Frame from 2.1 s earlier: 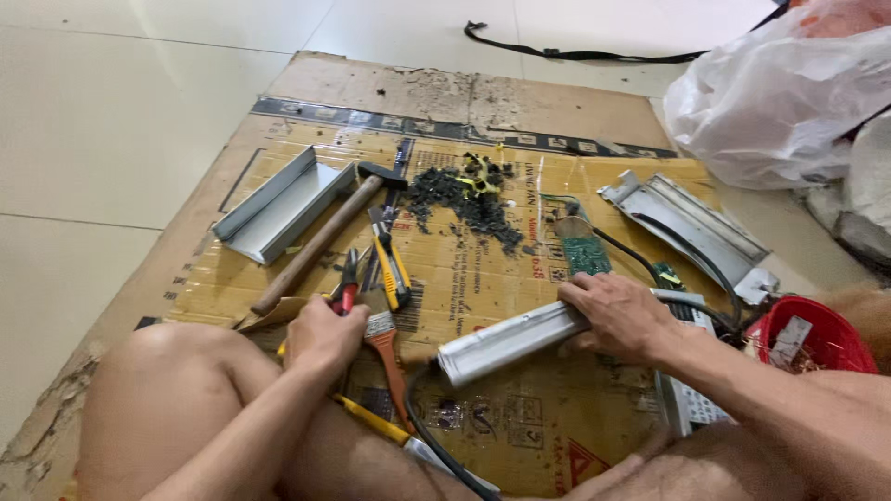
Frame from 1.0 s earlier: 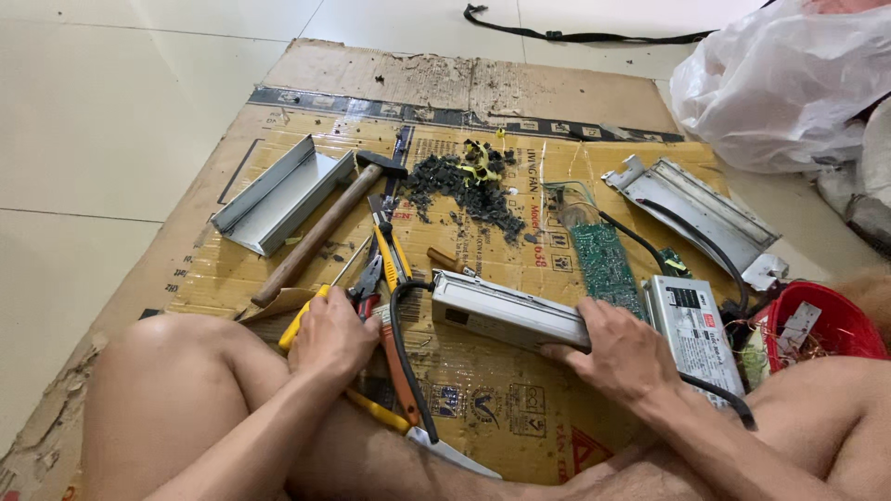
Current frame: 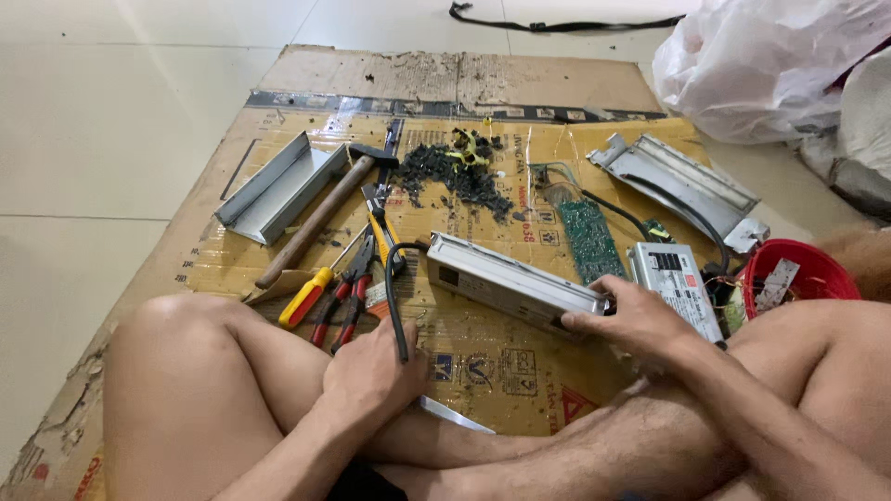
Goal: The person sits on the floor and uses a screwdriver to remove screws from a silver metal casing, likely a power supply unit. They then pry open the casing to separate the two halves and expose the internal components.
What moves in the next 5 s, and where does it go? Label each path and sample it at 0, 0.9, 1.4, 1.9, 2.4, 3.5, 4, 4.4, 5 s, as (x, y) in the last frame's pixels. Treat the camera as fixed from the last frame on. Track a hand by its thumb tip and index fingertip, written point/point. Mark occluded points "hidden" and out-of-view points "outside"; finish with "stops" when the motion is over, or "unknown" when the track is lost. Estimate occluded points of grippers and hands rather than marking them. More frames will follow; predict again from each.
orange-handled paintbrush: (381, 309) (381, 309) (381, 309) (381, 309) (381, 309) (404, 333) stops
left hand: (418, 351)/(409, 357) (357, 286)/(340, 283) (353, 308)/(344, 294) (364, 302)/(346, 290) (363, 308)/(342, 300) (402, 356)/(374, 353) (397, 352)/(373, 347) (396, 351)/(376, 349) (399, 350)/(385, 350)
right hand: (566, 317)/(588, 294) (584, 301)/(600, 296) (568, 325)/(593, 302) (568, 323)/(594, 304) (574, 323)/(594, 303) (573, 326)/(594, 305) (575, 328)/(595, 308) (574, 329)/(593, 307) (575, 335)/(594, 317)

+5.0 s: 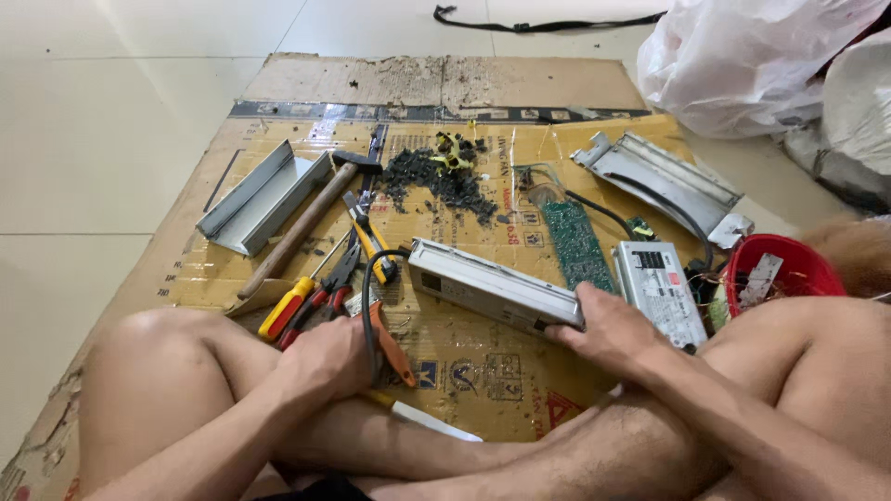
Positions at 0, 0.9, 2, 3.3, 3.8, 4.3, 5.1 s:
silver power supply casing with black cable: (496, 288) (501, 280) (502, 312) (482, 305) (489, 307) stops
yellow-handled knife: (395, 406) (411, 404) (427, 418) (429, 410) stops
left hand: (377, 360)/(364, 360) (423, 355)/(404, 365) (425, 409)/(415, 400) (399, 251)/(397, 253) (459, 269)/(447, 267) (449, 256)/(438, 253) (530, 363)/(528, 357)
right hand: (556, 338)/(576, 319) (565, 288)/(569, 300) (578, 324)/(582, 337) (538, 344)/(565, 329) (552, 355)/(573, 335) (551, 359)/(574, 331) (543, 362)/(564, 332)

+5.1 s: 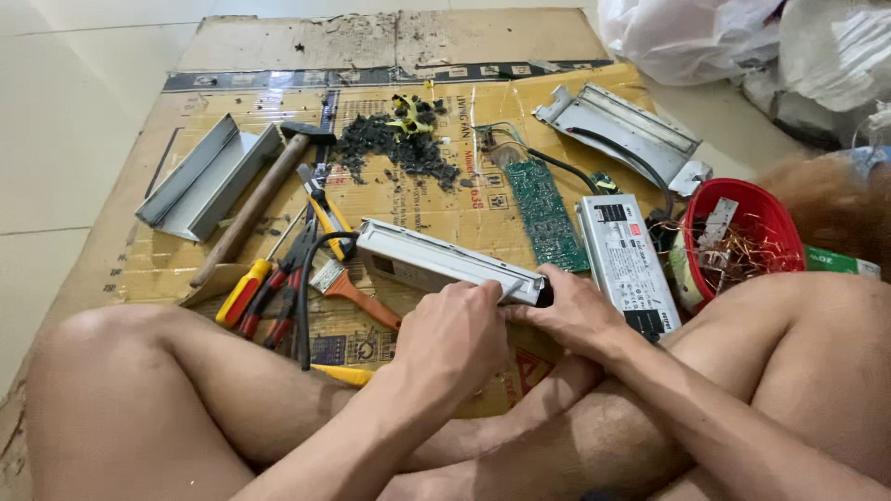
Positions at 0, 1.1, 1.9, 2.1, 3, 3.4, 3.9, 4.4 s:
thin metal prying tool: (507, 294) (539, 287) hidden hidden (534, 291) (530, 293) (536, 287) (524, 293)
left hand: (489, 319)/(489, 314) (509, 315)/(517, 320) (529, 296)/(529, 302) (528, 299)/(522, 303) (524, 303)/(529, 299) (518, 304)/(497, 326) (543, 295)/(536, 339) (515, 302)/(490, 326)
right hand: (506, 318)/(527, 287) (521, 308)/(539, 301) (528, 300)/(528, 295) (541, 305)/(534, 298) (535, 305)/(533, 289) (526, 310)/(534, 293) (533, 300)/(539, 291) (516, 313)/(531, 303)

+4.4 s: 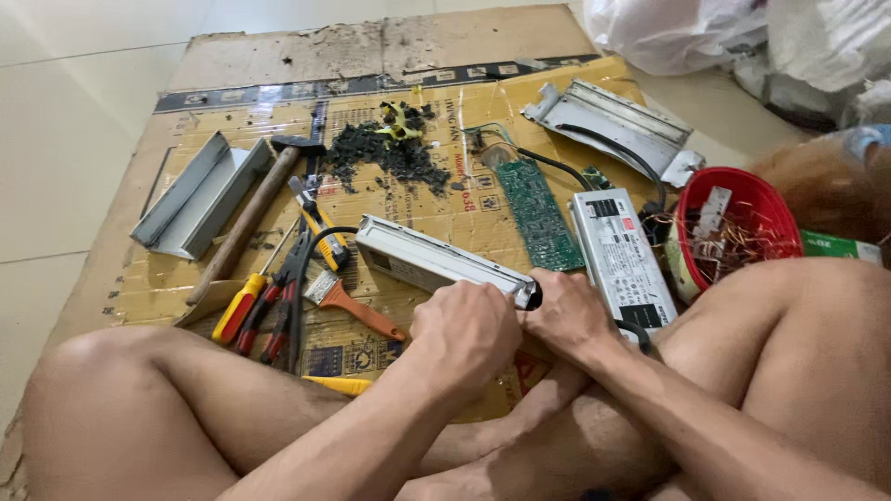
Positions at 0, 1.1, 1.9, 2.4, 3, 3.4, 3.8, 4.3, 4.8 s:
thin metal prying tool: (512, 292) (519, 295) (502, 290) (495, 286) (494, 288) (490, 281) (501, 285) (498, 279) (493, 289)
left hand: (504, 302)/(481, 327) (508, 300)/(519, 350) (493, 301)/(467, 320) (494, 314)/(467, 330) (483, 288)/(473, 323) (481, 307)/(465, 327) (515, 298)/(502, 333) (492, 309)/(474, 327) (496, 300)/(469, 341)

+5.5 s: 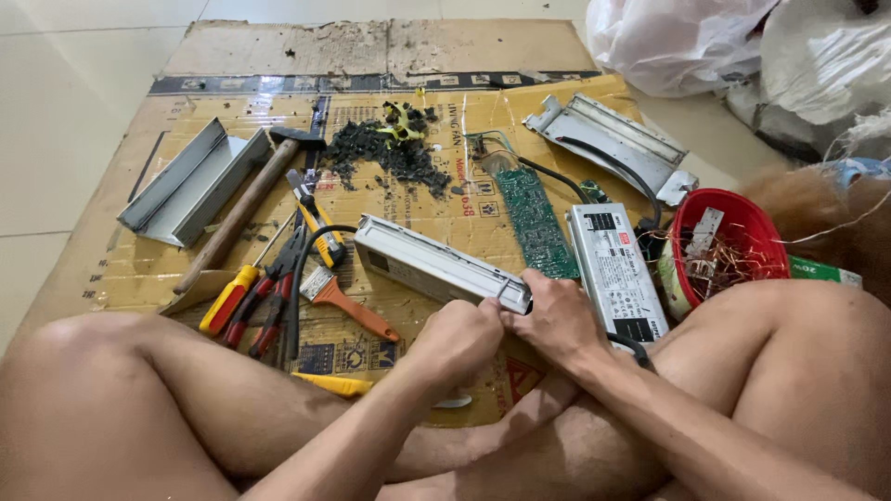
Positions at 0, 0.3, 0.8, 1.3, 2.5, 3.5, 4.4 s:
thin metal prying tool: (500, 292) (501, 291) (499, 295) (517, 301) (486, 288) (479, 276) (494, 289)
left hand: (504, 301)/(484, 345) (495, 303)/(478, 352) (496, 307)/(472, 346) (510, 308)/(481, 338) (484, 305)/(453, 329) (468, 280)/(445, 303) (496, 300)/(485, 339)

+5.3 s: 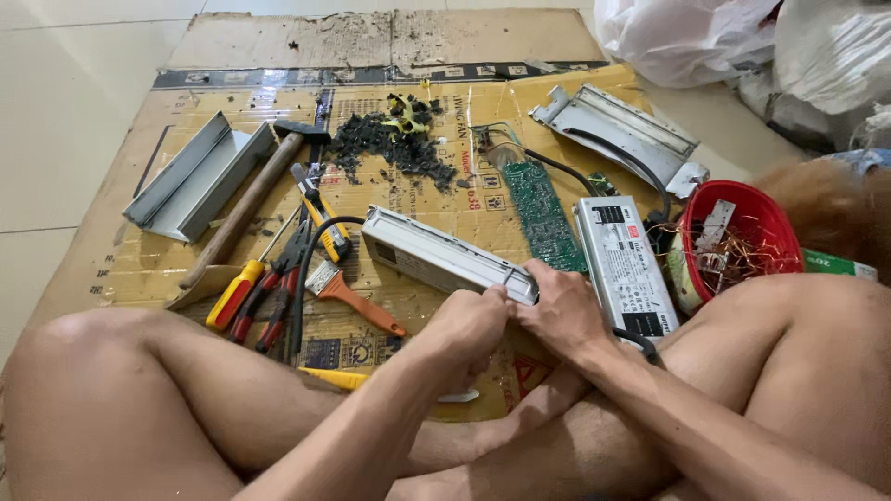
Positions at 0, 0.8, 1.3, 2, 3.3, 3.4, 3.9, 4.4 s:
thin metal prying tool: (505, 280) (497, 275) (484, 291) (484, 283) (484, 282) (487, 283) (495, 277) (499, 273)
left hand: (494, 294)/(505, 340) (495, 286)/(472, 324) (479, 313)/(458, 327) (482, 298)/(456, 323) (482, 299)/(462, 315) (472, 297)/(458, 311) (489, 306)/(469, 316) (498, 300)/(484, 321)

